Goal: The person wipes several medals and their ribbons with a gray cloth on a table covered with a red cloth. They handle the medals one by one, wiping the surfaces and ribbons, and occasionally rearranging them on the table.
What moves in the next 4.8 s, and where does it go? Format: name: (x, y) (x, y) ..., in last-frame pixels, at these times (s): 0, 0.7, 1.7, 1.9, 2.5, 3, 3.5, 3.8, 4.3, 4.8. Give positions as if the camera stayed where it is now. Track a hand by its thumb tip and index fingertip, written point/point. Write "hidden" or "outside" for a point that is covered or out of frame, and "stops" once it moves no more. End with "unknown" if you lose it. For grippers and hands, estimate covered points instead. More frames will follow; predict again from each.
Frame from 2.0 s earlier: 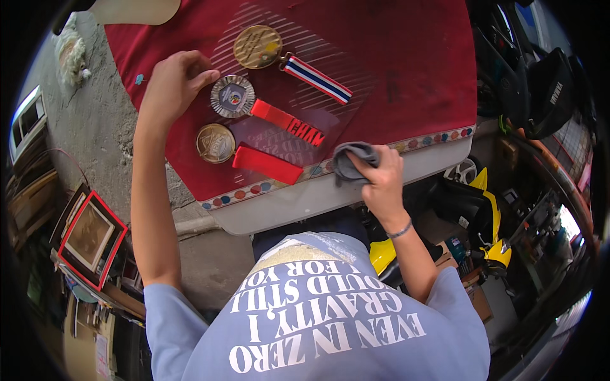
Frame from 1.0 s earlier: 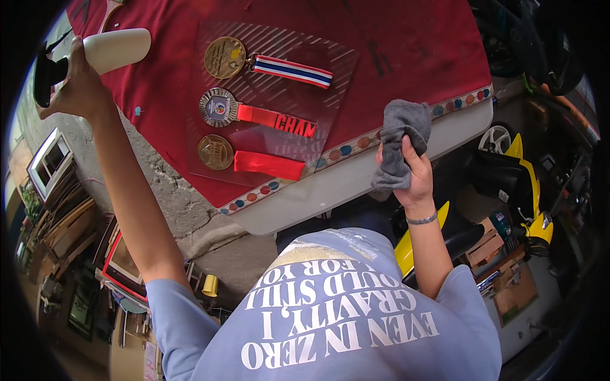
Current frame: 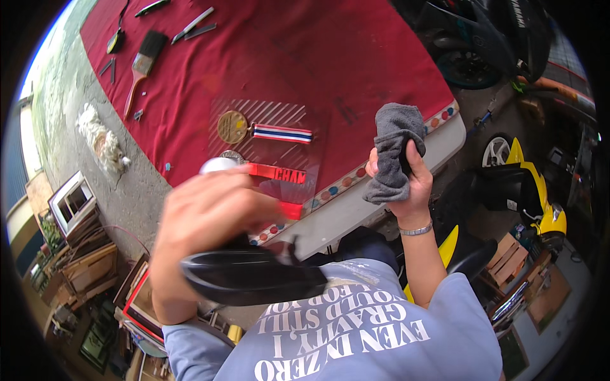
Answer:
gray cloth: (394, 150) (449, 173) (472, 193) (471, 195) (365, 171) (312, 160) (322, 180) (327, 163) (321, 167) (309, 198)
white spray bottle with black trigger: (234, 224) (398, 190) (413, 175) (411, 175) (208, 235) (130, 153) (135, 138) stops
left hand: (282, 235)/(271, 219) (421, 209)/(439, 169) (453, 187)/(447, 171) (450, 190)/(445, 172) (118, 308)/(110, 225) (88, 150)/(85, 143) (120, 133)/(117, 130) (166, 173)/(163, 173) (197, 169)/(195, 156) (203, 169)/(200, 150)
right hand: (416, 139)/(383, 138) (463, 172)/(446, 164) (490, 190)/(469, 174) (491, 195)/(461, 174) (368, 185)/(360, 167) (334, 169)/(310, 153) (346, 184)/(317, 166) (346, 166)/(319, 151) (341, 166)/(311, 154) (328, 203)/(305, 190)

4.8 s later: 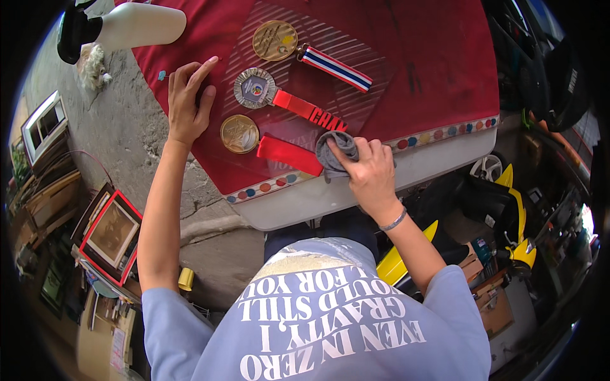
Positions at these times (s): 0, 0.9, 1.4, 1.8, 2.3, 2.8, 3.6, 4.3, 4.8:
gray cloth: (335, 153) (344, 159) (346, 160) (364, 124) (370, 122) (379, 125) (353, 158) (349, 158) (332, 190)
left hand: (210, 86)/(215, 59) (214, 80)/(220, 56) (214, 78)/(219, 55) (213, 79)/(220, 56) (213, 80)/(220, 56) (211, 83)/(219, 57) (216, 85)/(224, 60) (223, 80)/(230, 57) (223, 79)/(228, 57)
right hand: (354, 165)/(334, 142) (361, 166)/(335, 146) (366, 164)/(339, 152) (385, 125)/(355, 108) (391, 120)/(358, 113) (395, 125)/(367, 115) (367, 168)/(344, 146) (366, 165)/(340, 151) (341, 202)/(329, 178)

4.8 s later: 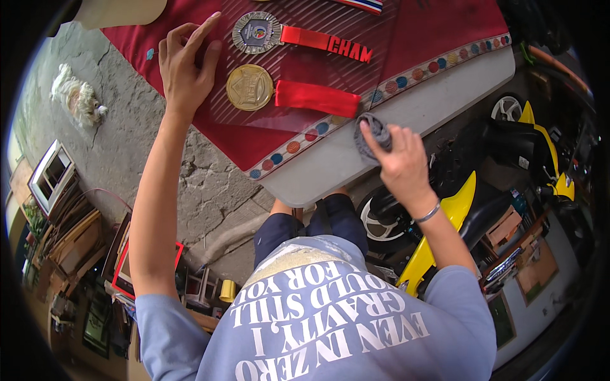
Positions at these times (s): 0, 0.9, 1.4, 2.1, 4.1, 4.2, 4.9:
gray cloth: (371, 137) (360, 146) (381, 97) (377, 84) (379, 92) (370, 89) (372, 89)
right hand: (384, 150)/(363, 123) (379, 156)/(361, 128) (403, 101)/(373, 91) (391, 95)/(363, 86) (385, 99)/(381, 89) (379, 96)/(373, 88) (382, 92)/(359, 88)

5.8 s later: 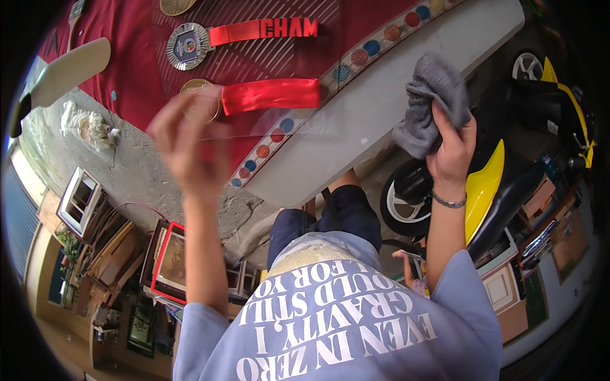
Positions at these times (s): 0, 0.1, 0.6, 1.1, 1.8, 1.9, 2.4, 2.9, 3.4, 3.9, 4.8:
gray cloth: (433, 105) (437, 110) (426, 129) (308, 64) (309, 76) (311, 77) (319, 81) (441, 104) (367, 62) (308, 74) (288, 60)
clear panel with three ribboned medals: (246, 46) (246, 46) (246, 46) (246, 46) (246, 46) (246, 46) (246, 46) (246, 46) (246, 46) (246, 46) (263, 34)
left hand: (218, 116)/(201, 85) (289, 138)/(287, 100) (318, 126)/(314, 84) (326, 132)/(308, 98) (340, 137)/(312, 101) (340, 135)/(313, 103) (339, 138)/(310, 106) (335, 137)/(310, 87) (309, 138)/(284, 94) (317, 140)/(294, 113) (327, 133)/(302, 102)
right hand: (438, 108)/(436, 79) (443, 107)/(429, 90) (429, 136)/(420, 120) (338, 85)/(318, 65) (343, 92)/(316, 71) (343, 91)/(315, 71) (347, 90)/(322, 74) (437, 106)/(439, 80) (369, 87)/(361, 63) (324, 88)/(332, 87) (310, 67)/(290, 51)

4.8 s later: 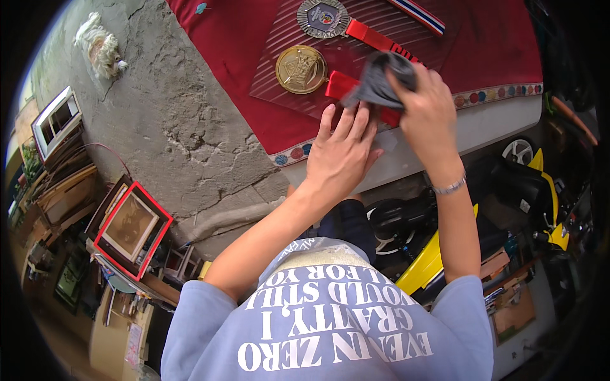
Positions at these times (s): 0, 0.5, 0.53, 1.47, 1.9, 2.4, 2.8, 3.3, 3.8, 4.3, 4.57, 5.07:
gray cloth: (384, 80) (380, 76) (392, 85) (440, 83) (471, 86) (483, 86) (491, 87) (502, 80) (499, 100) (433, 85) (434, 79) (436, 79)
clear panel with three ribboned medals: (362, 46) (367, 39) (367, 39) (366, 46) (368, 43) (370, 44) (372, 41) (374, 33) (369, 54) (342, 67) stops
left hand: (378, 150)/(373, 117) (286, 110)/(278, 89) (269, 96)/(259, 77) (287, 14)/(270, 17) (260, 34)/(249, 27) (283, 155)/(314, 136) (312, 142)/(326, 127) (301, 142)/(318, 124) (321, 140)/(331, 127) (307, 134)/(315, 134) stops
right hand: (398, 95)/(389, 75) (400, 91)/(388, 71) (414, 102)/(400, 77) (450, 74)/(440, 62) (484, 81)/(462, 65) (501, 82)/(473, 60) (510, 84)/(480, 58) (526, 82)/(486, 46) (494, 110)/(493, 86) (453, 95)/(433, 80) (451, 85)/(431, 71) (454, 84)/(432, 68)

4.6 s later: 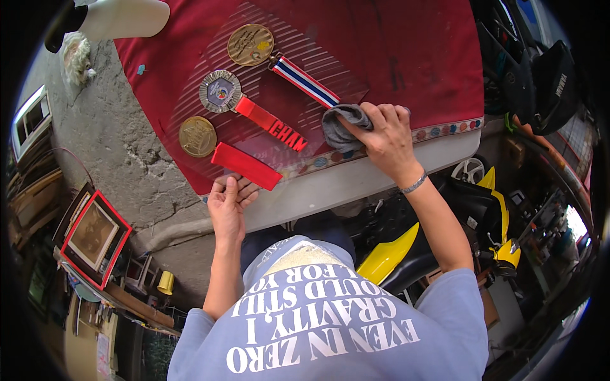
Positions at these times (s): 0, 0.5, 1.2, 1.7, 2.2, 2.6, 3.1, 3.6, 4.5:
gray cloth: (345, 126) (346, 127) (340, 135) (339, 133) (337, 135) (350, 122) (361, 109) (324, 151) (278, 207)
left hand: (229, 177)/(237, 177) (228, 176)/(236, 176) (227, 177)/(235, 178) (227, 176)/(234, 177) (227, 177)/(234, 176) (228, 177)/(235, 176) (228, 177)/(235, 176) (229, 174)/(237, 174) (232, 167)/(241, 165)
right hand: (363, 130)/(343, 118) (366, 130)/(343, 117) (356, 140)/(334, 132) (356, 139)/(336, 132) (355, 141)/(332, 132) (364, 131)/(345, 114) (371, 123)/(351, 106) (340, 158)/(325, 146) (299, 207)/(281, 194)

